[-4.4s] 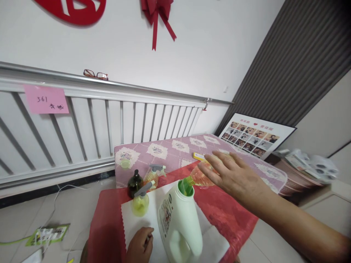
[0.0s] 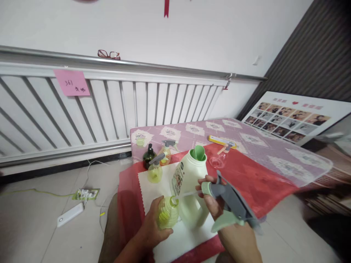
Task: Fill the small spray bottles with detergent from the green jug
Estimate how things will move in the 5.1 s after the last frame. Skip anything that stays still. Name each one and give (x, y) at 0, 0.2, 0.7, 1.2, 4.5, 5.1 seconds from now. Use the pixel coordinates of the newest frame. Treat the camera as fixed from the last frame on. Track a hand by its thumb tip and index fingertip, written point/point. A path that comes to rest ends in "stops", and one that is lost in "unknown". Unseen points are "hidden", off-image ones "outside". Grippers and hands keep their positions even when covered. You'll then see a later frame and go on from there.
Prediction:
ribbed yellow-green bottle: (168, 212) (168, 212) (165, 214) (166, 214) hidden (160, 213)
grey and green spray head: (228, 199) (214, 197) (176, 198) (179, 201) (169, 193) (168, 192)
right hand: (204, 194)/(203, 177) (191, 196)/(192, 178) (172, 204)/(166, 189) (172, 205)/(167, 192) (163, 205)/(166, 192) (165, 202)/(164, 192)

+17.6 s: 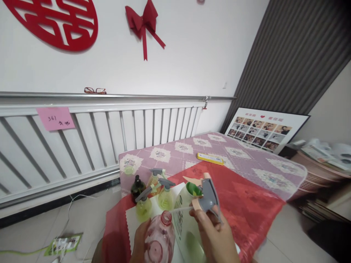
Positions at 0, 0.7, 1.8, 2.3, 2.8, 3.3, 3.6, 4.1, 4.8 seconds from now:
clear pink bottle: hidden (157, 220) (169, 186) (168, 184) (170, 183) (169, 181) (170, 181) (172, 180) (173, 179)
grey and peach spray head: (207, 196) (278, 230) hidden (227, 242) (223, 241) stops
right hand: (197, 207)/(196, 201) (250, 215)/(251, 216) unknown

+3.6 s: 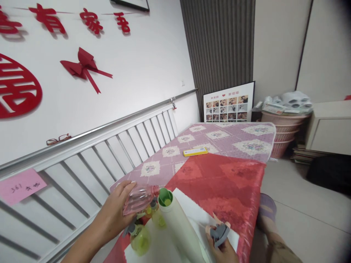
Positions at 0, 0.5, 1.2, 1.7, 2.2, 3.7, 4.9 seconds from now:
left hand: (131, 206)/(137, 183) (132, 204)/(137, 183) (130, 203)/(138, 182) (130, 202)/(138, 181) (131, 201)/(138, 180) (127, 200)/(139, 179) (126, 200)/(140, 179)

